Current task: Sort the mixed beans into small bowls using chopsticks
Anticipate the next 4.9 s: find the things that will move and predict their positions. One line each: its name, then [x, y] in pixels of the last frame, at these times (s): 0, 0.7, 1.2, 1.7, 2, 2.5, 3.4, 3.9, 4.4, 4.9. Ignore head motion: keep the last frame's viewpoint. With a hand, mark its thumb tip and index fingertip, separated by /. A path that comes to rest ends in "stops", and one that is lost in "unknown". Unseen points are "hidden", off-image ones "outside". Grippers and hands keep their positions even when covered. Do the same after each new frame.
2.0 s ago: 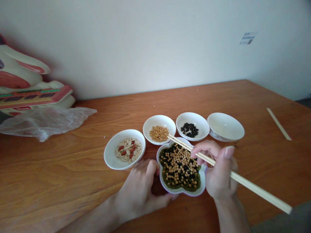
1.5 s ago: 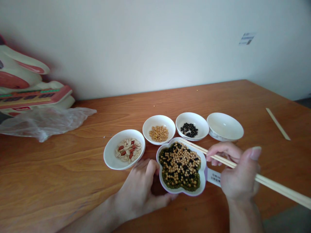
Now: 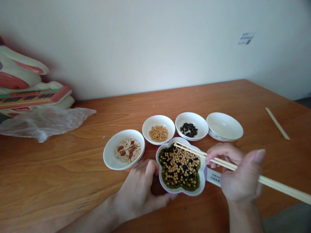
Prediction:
pair of wooden chopsticks: [243, 172] [228, 171] [241, 169] [235, 168] [233, 167] [231, 168] [243, 169] [244, 168] [246, 168] [238, 172]
yellow soybean: hidden hidden hidden hidden hidden hidden hidden hidden [178, 152] [169, 137]
right hand: [265, 153]/[207, 163] [227, 146]/[192, 158] [243, 145]/[203, 163] [233, 146]/[201, 166] [228, 146]/[199, 167] [225, 146]/[198, 168] [261, 148]/[209, 165] [246, 146]/[207, 167] [253, 145]/[209, 164] [248, 149]/[198, 157]

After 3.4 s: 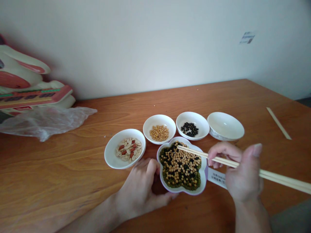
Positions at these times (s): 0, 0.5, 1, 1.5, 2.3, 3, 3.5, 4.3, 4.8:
pair of wooden chopsticks: [245, 168] [246, 167] [248, 167] [240, 171] [242, 169] [236, 166] [244, 168] [238, 168] [239, 168]
yellow soybean: hidden hidden [179, 151] [170, 137] hidden hidden hidden hidden hidden
right hand: [263, 147]/[211, 164] [248, 146]/[208, 166] [255, 144]/[211, 164] [250, 148]/[200, 156] [255, 145]/[205, 158] [233, 145]/[202, 165] [242, 145]/[204, 164] [234, 146]/[203, 165] [234, 145]/[203, 165]

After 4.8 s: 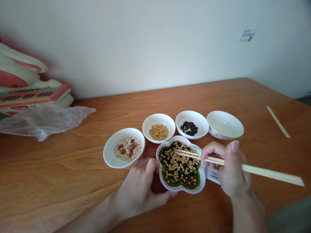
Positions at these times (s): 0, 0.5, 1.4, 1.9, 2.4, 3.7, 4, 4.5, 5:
yellow soybean: hidden hidden [175, 150] [176, 145] [168, 136] hidden hidden hidden hidden
yellow soybean: hidden hidden hidden hidden hidden hidden [178, 148] [176, 139] [169, 137]
right hand: [233, 144]/[203, 164] [240, 146]/[203, 164] [229, 145]/[200, 165] [260, 147]/[206, 163] [252, 146]/[198, 155] [242, 144]/[204, 160] [237, 143]/[204, 160] [265, 148]/[208, 157] [244, 145]/[196, 154]

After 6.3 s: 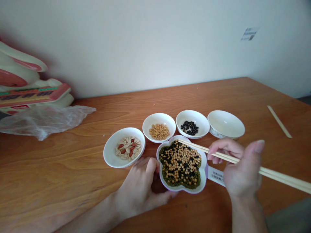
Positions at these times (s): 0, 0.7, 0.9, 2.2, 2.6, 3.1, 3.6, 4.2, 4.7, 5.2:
pair of wooden chopsticks: [245, 165] [244, 165] [246, 166] [242, 166] [242, 165] [245, 167] [242, 164] [245, 166] [233, 166] [234, 168]
yellow soybean: hidden hidden hidden hidden hidden hidden [180, 147] [178, 140] [167, 138] hidden
right hand: [266, 142]/[211, 157] [241, 142]/[205, 160] [243, 142]/[206, 159] [240, 143]/[204, 160] [237, 143]/[204, 161] [247, 145]/[205, 161] [237, 142]/[205, 160] [270, 145]/[210, 156] [238, 142]/[195, 156] [239, 142]/[195, 155]

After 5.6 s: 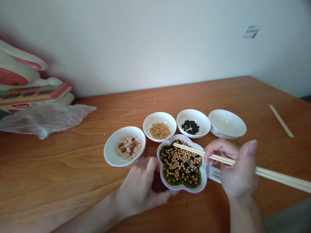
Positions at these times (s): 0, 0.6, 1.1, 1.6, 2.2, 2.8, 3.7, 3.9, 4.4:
pair of wooden chopsticks: [243, 166] [230, 166] [227, 167] [228, 168] [227, 167] [241, 168] [243, 168] [250, 165] [249, 167]
yellow soybean: hidden hidden hidden hidden [168, 151] [172, 140] hidden hidden hidden
right hand: [256, 141]/[206, 160] [226, 144]/[195, 165] [221, 145]/[194, 166] [220, 146]/[193, 166] [218, 145]/[193, 166] [269, 148]/[207, 160] [252, 142]/[202, 154] [274, 142]/[215, 157] [257, 147]/[211, 165]

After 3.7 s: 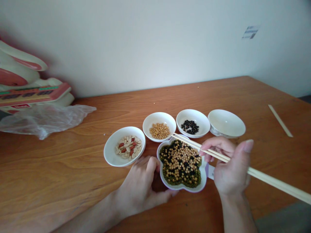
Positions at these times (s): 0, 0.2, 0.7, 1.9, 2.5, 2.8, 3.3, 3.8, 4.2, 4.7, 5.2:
pair of wooden chopsticks: [242, 167] [248, 164] [248, 167] [247, 167] [247, 166] [247, 167] [236, 172] [241, 170] [243, 166] [241, 165] [239, 165]
yellow soybean: hidden hidden hidden hidden [181, 150] [180, 144] [169, 135] hidden hidden hidden hidden
right hand: [251, 142]/[202, 154] [272, 142]/[214, 157] [256, 147]/[211, 165] [248, 146]/[208, 163] [243, 144]/[208, 165] [264, 147]/[210, 161] [239, 148]/[194, 156] [247, 144]/[199, 155] [244, 145]/[204, 164] [241, 143]/[205, 165] [235, 143]/[203, 165]

